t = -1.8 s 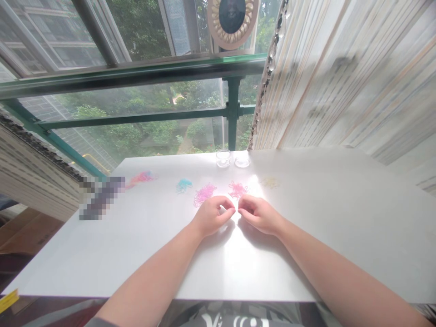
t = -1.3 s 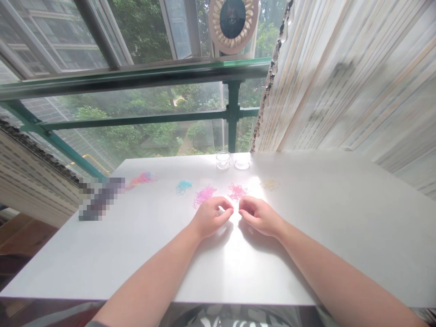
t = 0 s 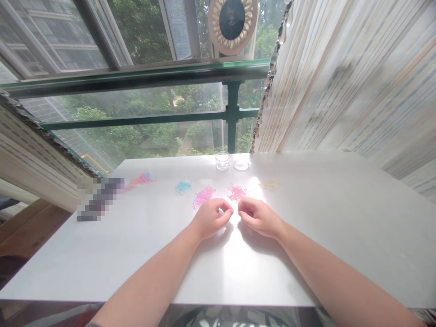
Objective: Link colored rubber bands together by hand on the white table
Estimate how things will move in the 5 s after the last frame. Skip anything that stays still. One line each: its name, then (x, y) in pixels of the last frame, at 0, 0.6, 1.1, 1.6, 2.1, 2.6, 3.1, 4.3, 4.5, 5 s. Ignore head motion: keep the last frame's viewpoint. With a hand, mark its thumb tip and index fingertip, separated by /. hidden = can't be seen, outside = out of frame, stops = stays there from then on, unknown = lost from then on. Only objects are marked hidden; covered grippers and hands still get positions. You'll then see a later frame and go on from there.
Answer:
small yellow rubber band: (236, 210) (278, 185) hidden hidden hidden hidden hidden hidden hidden hidden
left hand: (231, 211)/(232, 217) (229, 210)/(229, 216) (228, 210)/(230, 216) (225, 208)/(227, 210) (172, 191)/(167, 186) (146, 192)/(135, 188) (146, 192)/(136, 186) (141, 194)/(134, 185) (143, 194)/(141, 187) (143, 193)/(146, 191)
right hand: (243, 215)/(243, 217) (281, 188)/(279, 189) (284, 184)/(276, 182) (258, 197)/(265, 203) (247, 211)/(264, 216) stops

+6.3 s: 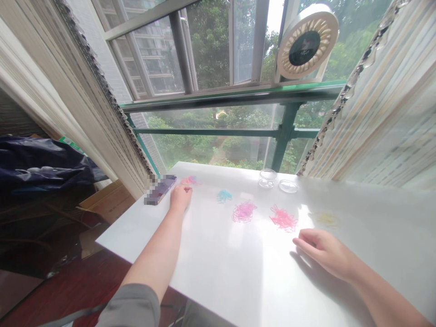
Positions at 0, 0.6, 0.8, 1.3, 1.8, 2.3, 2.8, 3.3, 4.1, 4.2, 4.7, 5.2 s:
small pink rubber band: hidden hidden hidden hidden hidden hidden hidden hidden (196, 184) (202, 185) (278, 218) (276, 228)
left hand: (190, 190)/(191, 190) (188, 184)/(190, 183) (189, 184)/(190, 182) (192, 185)/(193, 181) (198, 187)/(197, 184) (197, 187)/(199, 185) (197, 185)/(196, 185) (191, 185)/(191, 184) (196, 185)/(197, 184) (201, 186)/(202, 185) (269, 219)/(275, 217) (270, 228)/(273, 226)
right hand: (295, 239)/(312, 254) (295, 239)/(314, 253) (294, 239)/(314, 253) (295, 240)/(314, 253) (295, 239)/(313, 253) (295, 240)/(314, 254) (295, 240)/(314, 254) (295, 239)/(313, 255) (295, 240)/(313, 253) (295, 240)/(313, 253) (275, 239)/(272, 229) (276, 232)/(277, 234)

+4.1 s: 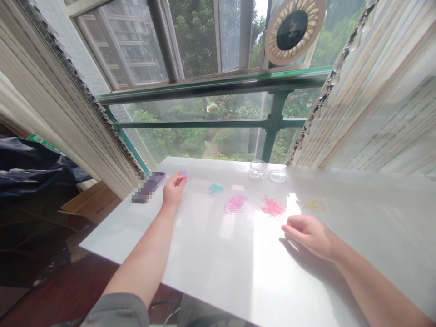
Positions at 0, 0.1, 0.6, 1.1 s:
small pink rubber band: (186, 179) (192, 179) (267, 207) (265, 217)
left hand: (185, 181)/(187, 179) (191, 181)/(193, 180) (258, 209)/(264, 207) (260, 218)/(263, 216)
right hand: (284, 227)/(300, 238) (284, 227)/(300, 238) (264, 228)/(262, 219) (266, 222)/(267, 223)

